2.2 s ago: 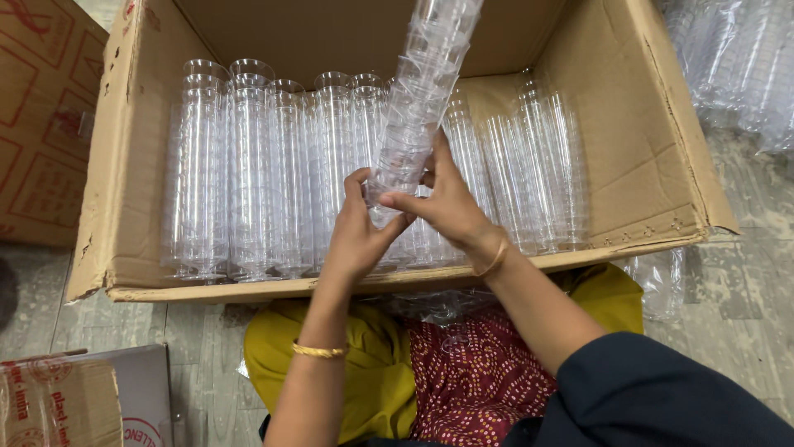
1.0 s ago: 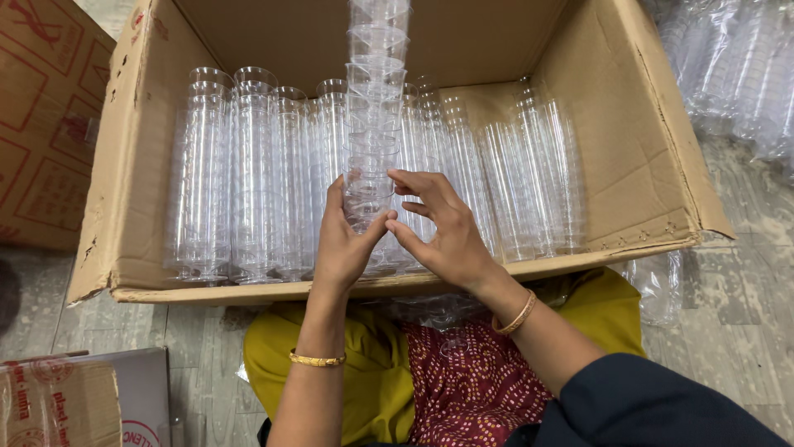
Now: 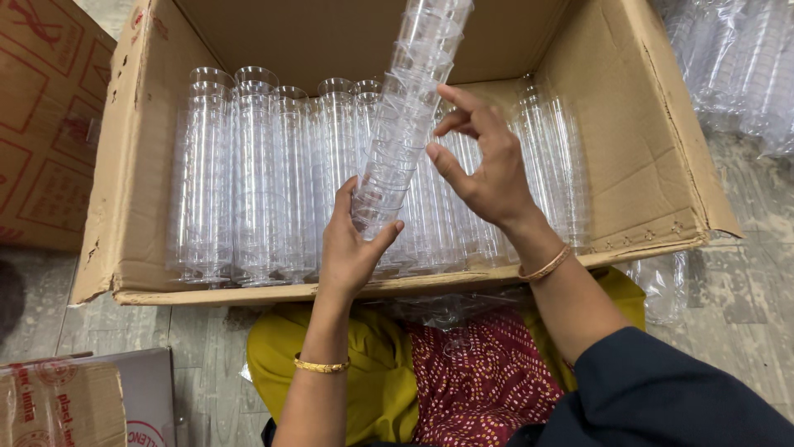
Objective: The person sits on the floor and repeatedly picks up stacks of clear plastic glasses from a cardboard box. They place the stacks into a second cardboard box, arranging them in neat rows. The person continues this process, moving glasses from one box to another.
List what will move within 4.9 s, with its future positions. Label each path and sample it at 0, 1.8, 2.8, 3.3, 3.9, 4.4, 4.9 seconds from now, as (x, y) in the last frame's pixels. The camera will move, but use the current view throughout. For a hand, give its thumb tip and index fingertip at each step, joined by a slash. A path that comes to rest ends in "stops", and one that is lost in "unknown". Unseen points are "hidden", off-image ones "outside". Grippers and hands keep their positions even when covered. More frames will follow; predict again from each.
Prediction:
stack of clear plastic glasses: (412, 112) (310, 149) hidden hidden hidden hidden hidden
stack of clear plastic glasses: hidden (570, 51) (448, 197) (447, 186) (444, 170) (420, 202) (430, 225)
left hand: (401, 223)/(361, 177) (330, 228)/(295, 192) (354, 352)/(358, 344) (252, 423)/(242, 418) (340, 344)/(330, 318) (344, 341)/(348, 333) (325, 288)/(323, 274)
right hand: (424, 149)/(439, 90) (564, 49)/(611, 1) (453, 205)/(454, 186) unknown

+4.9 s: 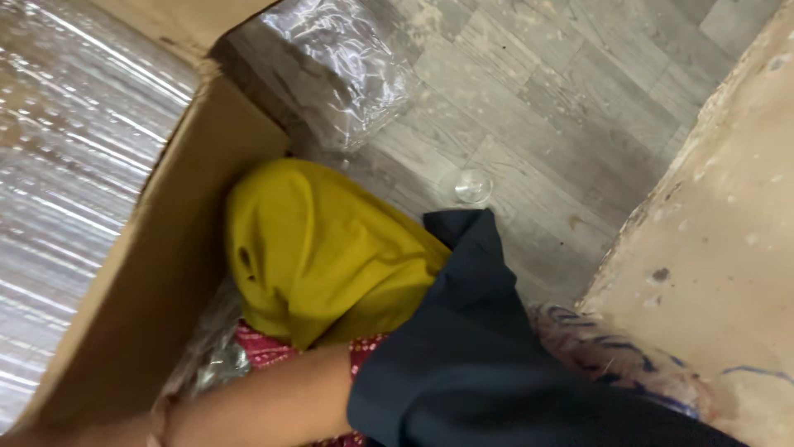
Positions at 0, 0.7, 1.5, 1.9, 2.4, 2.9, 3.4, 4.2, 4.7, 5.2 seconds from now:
stack of clear plastic glasses: outside outside (103, 240) (53, 222) outside outside outside outside outside outside
left hand: (147, 374)/(131, 366) (165, 383)/(47, 389) outside outside (45, 291)/outside outside outside outside outside outside

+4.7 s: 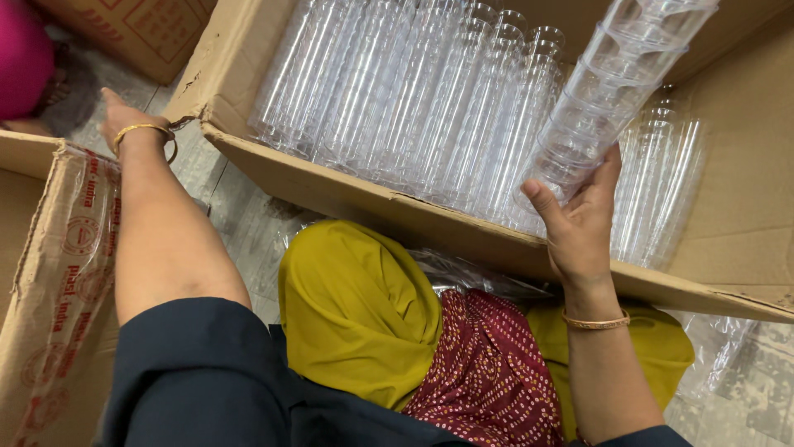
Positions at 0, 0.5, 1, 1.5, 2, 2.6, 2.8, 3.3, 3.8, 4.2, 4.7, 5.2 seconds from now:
stack of clear plastic glasses: (614, 89) (609, 90) (600, 90) (513, 63) (504, 57) (517, 73) (505, 65) (503, 42) (503, 37) (529, 32) (546, 64) (572, 87)
stack of clear plastic glasses: hidden hidden hidden hidden hidden (545, 171) (547, 149) (572, 122) (539, 113) (539, 113) hidden hidden
left hand: (174, 128)/(92, 84) (174, 128)/(95, 82) (127, 50)/(77, 15) (495, 162)/(471, 119) (486, 146)/(439, 102) (489, 166)/(434, 121) (488, 156)/(435, 112) (486, 138)/(441, 112) (487, 138)/(437, 90) (490, 151)/(443, 102) (487, 165)/(450, 108) (484, 175)/(458, 114)
right hand: (523, 184)/(599, 124) (523, 183)/(595, 128) (521, 180)/(589, 124) (525, 171)/(529, 126) (585, 36)/(580, 37) (550, 38)/(559, 50) (583, 17)/(586, 39) outside/(635, 17) (556, 100)/(572, 58) (482, 169)/(504, 117) (518, 159)/(566, 104) (584, 142)/(626, 107)

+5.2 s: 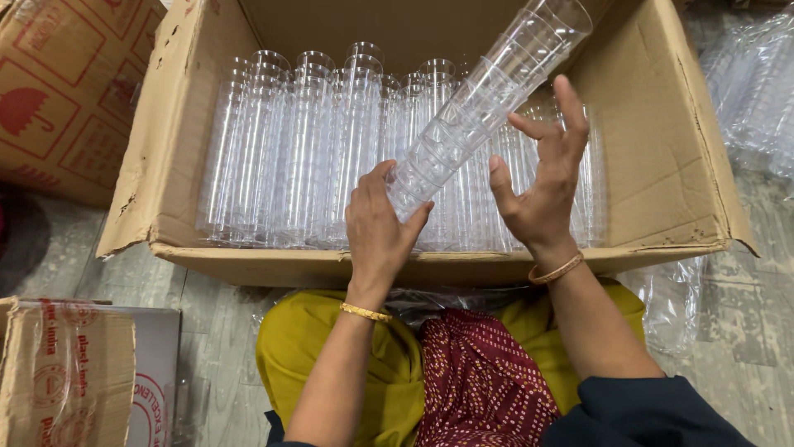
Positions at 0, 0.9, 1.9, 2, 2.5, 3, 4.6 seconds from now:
stack of clear plastic glasses: (481, 109) (435, 162) (435, 162) (435, 162) (435, 162) hidden hidden
stack of clear plastic glasses: hidden hidden (495, 182) (500, 183) (499, 99) (408, 92) (489, 106)
left hand: (428, 206)/(387, 161) (436, 282)/(435, 258) (508, 333)/(515, 306) (510, 338)/(519, 314) (461, 251)/(460, 233) (420, 195)/(374, 141) (426, 211)/(395, 156)
right hand: (494, 158)/(516, 122) (508, 204)/(508, 182) (493, 235)/(501, 210) (505, 231)/(516, 206) (524, 193)/(522, 153) (437, 203)/(442, 146) (514, 145)/(534, 101)

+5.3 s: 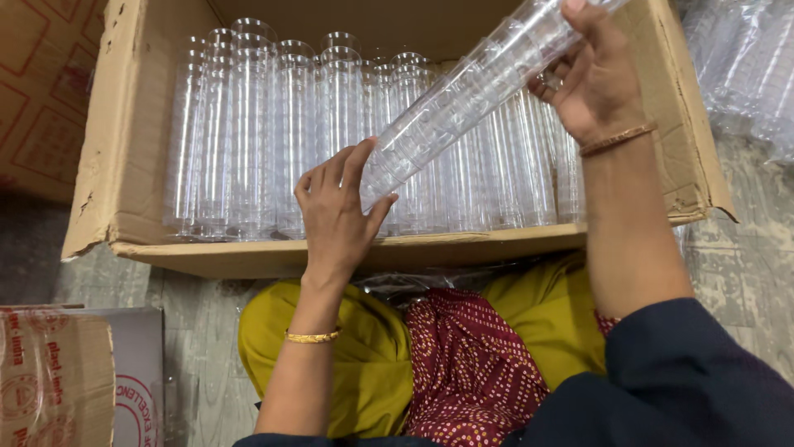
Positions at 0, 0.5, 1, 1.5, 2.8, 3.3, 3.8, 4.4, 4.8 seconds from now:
stack of clear plastic glasses: (478, 89) (367, 78) (377, 111) (356, 109) (344, 105) (345, 103) (348, 109) (350, 104) (355, 105)
stack of clear plastic glasses: hidden hidden hidden (465, 123) (511, 132) (516, 137) stops
left hand: (393, 200)/(368, 142) (364, 176)/(311, 127) (403, 174)/(350, 133) (385, 175)/(335, 136) (380, 167)/(324, 136) (382, 168)/(328, 137) (385, 172)/(333, 139) (385, 166)/(332, 133) (386, 165)/(335, 136)
right hand: (570, 8)/(554, 14) outside (429, 153)/(416, 153) (484, 198)/(457, 196) (522, 228)/(497, 220) (439, 97)/(421, 88) (468, 82)/(478, 45) (475, 102)/(479, 74) (473, 113)/(474, 80)

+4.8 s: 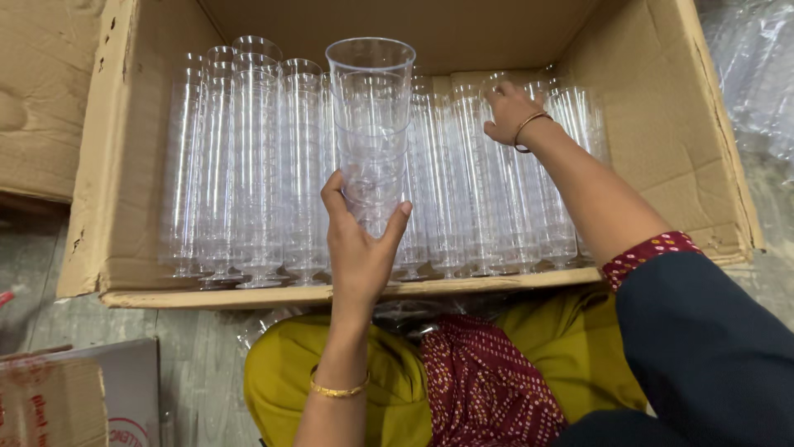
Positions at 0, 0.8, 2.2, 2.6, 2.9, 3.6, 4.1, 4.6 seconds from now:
stack of clear plastic glasses: (372, 137) (314, 152) (252, 157) (252, 164) (242, 163) (247, 161) (275, 163) (275, 162)
stack of clear plastic glasses: hidden hidden (401, 185) (398, 175) (467, 134) (585, 159) (576, 151) (576, 151)
stack of clear plastic glasses: hidden hidden hidden hidden hidden (433, 187) (421, 169) (424, 164)
left hand: (406, 203)/(349, 169) (363, 206)/(299, 179) (329, 217)/(262, 203) (328, 219)/(261, 203) (325, 219)/(256, 203) (324, 216)/(256, 202) (339, 220)/(273, 203) (340, 221)/(278, 202)
right hand: (486, 129)/(487, 95) (441, 253)/(410, 222) (572, 225)/(550, 211) (416, 269)/(389, 269) (455, 241)/(421, 238) (577, 260)/(560, 251) (434, 251)/(426, 250) (426, 259)/(426, 257)

